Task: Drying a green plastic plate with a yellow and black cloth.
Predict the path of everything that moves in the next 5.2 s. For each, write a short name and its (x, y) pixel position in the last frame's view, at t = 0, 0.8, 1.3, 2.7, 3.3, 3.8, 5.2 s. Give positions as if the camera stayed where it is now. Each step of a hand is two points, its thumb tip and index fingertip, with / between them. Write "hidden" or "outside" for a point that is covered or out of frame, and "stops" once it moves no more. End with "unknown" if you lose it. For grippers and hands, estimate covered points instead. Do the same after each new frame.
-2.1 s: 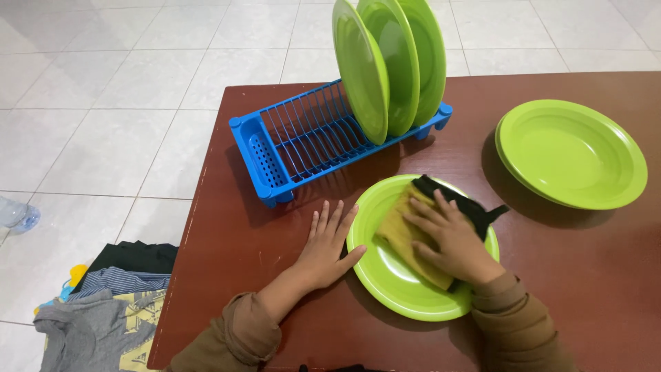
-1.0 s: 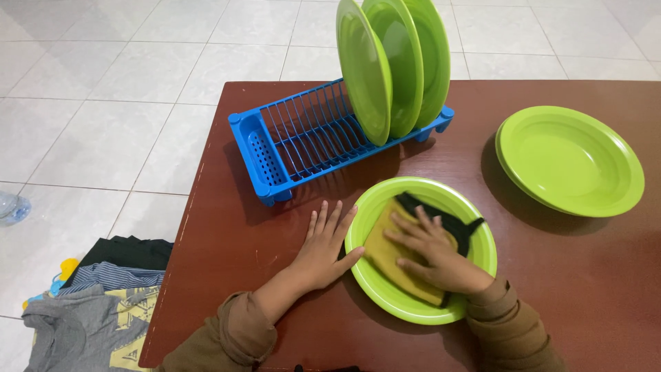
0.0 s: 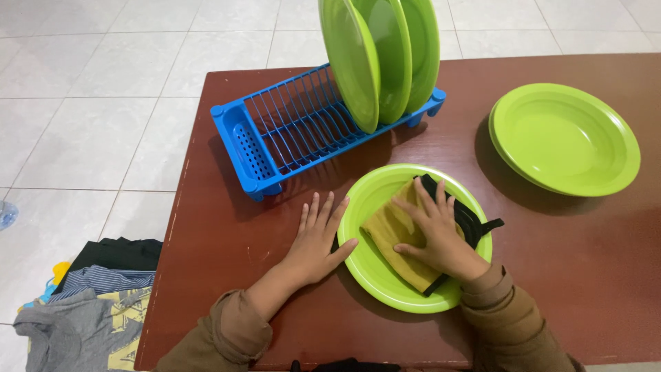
yellow and black cloth: (423, 234) (423, 232) (422, 234) (426, 235) (430, 228) (434, 222) (417, 252)
right hand: (395, 250)/(390, 198) (399, 236)/(394, 198) (394, 249)/(392, 200) (403, 280)/(383, 217) (401, 260)/(395, 205) (406, 243)/(404, 201) (400, 295)/(375, 242)

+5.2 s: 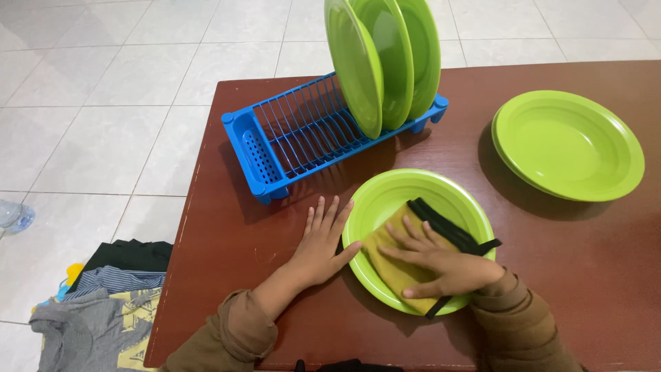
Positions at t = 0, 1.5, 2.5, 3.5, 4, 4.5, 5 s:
yellow and black cloth: (422, 255) (428, 233) (424, 246) (432, 228) (416, 244) (420, 252) (437, 242)
right hand: (406, 298)/(381, 245) (402, 244)/(395, 206) (400, 288)/(384, 229) (403, 244)/(394, 212) (396, 271)/(379, 254) (415, 288)/(382, 268) (427, 283)/(398, 245)

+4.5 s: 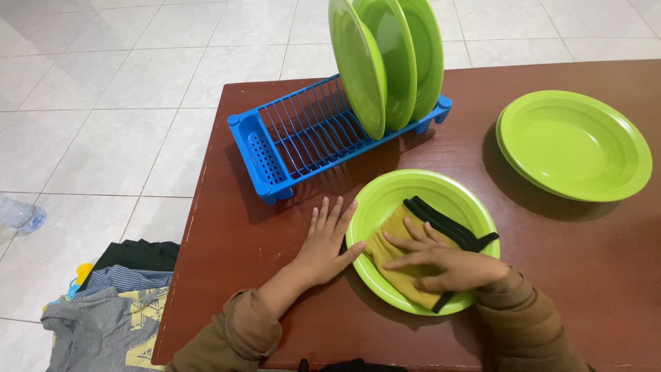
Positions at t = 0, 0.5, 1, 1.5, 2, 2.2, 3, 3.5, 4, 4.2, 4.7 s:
yellow and black cloth: (423, 252) (440, 242) (447, 220) (439, 217) (418, 237) (445, 215) (440, 237) (443, 223) (433, 225) (443, 226) (434, 222)
right hand: (419, 288)/(386, 268) (431, 283)/(401, 245) (424, 250)/(410, 218) (413, 244)/(399, 217) (400, 272)/(381, 248) (422, 241)/(412, 220) (426, 278)/(405, 248) (422, 255)/(408, 221) (410, 238)/(403, 204) (422, 255)/(408, 213) (408, 244)/(406, 208)

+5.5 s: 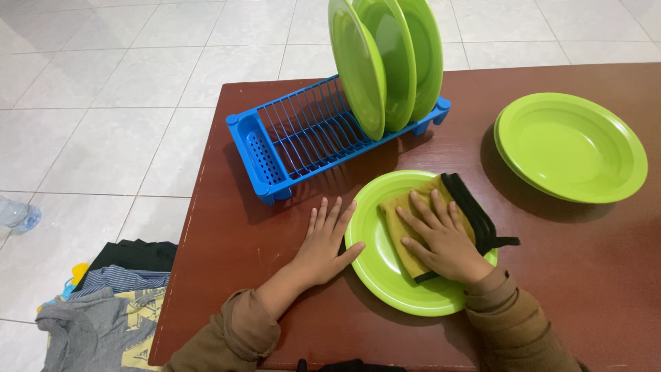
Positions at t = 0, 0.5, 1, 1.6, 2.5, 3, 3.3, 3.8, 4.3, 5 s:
yellow and black cloth: (437, 225) (416, 248) (419, 252) (423, 238) (433, 235) stops
right hand: (404, 243)/(399, 209) (395, 272)/(375, 239) (403, 294)/(375, 254) (402, 271)/(385, 221) (406, 254)/(404, 208) stops

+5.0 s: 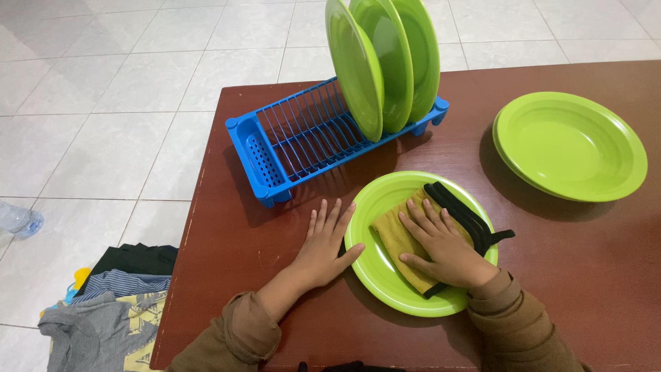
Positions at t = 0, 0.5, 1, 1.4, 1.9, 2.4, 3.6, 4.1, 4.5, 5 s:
yellow and black cloth: (430, 239) (420, 247) (423, 249) (432, 234) (428, 234) (416, 241) (417, 240) (413, 250) (444, 227) (449, 212)
right hand: (403, 258)/(402, 213) (395, 271)/(379, 235) (408, 289)/(380, 257) (408, 262)/(393, 226) (399, 259)/(388, 222) (391, 268)/(381, 222) (393, 265)/(386, 213) (400, 288)/(376, 257) (418, 259)/(404, 222) (418, 231)/(415, 203)

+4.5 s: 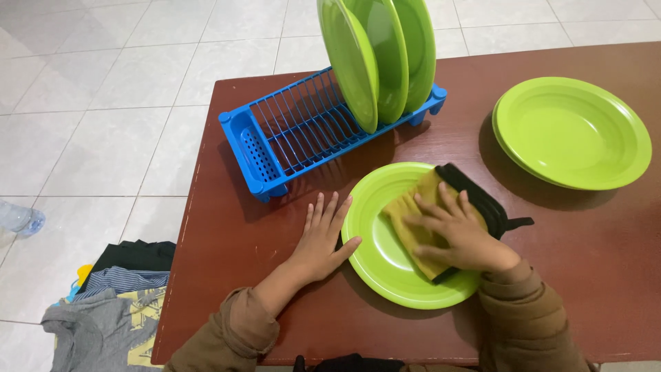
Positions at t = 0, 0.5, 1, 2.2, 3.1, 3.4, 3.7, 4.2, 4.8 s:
yellow and black cloth: (442, 221) (447, 206) (414, 244) (437, 235) (380, 224) (420, 258) (413, 250) (381, 226) (394, 232)
left hand: (360, 240)/(347, 196) (361, 239)/(348, 195) (361, 229)/(355, 197) (403, 257)/(415, 256) (420, 254)/(406, 207) (464, 282)/(452, 240) (443, 271)/(447, 224) (419, 239)/(412, 197) (434, 244)/(430, 200)
right hand: (416, 253)/(402, 217) (416, 225)/(412, 197) (399, 260)/(383, 233) (481, 163)/(458, 162) (453, 186)/(450, 168) (456, 187)/(451, 169) (454, 189)/(449, 170) stops

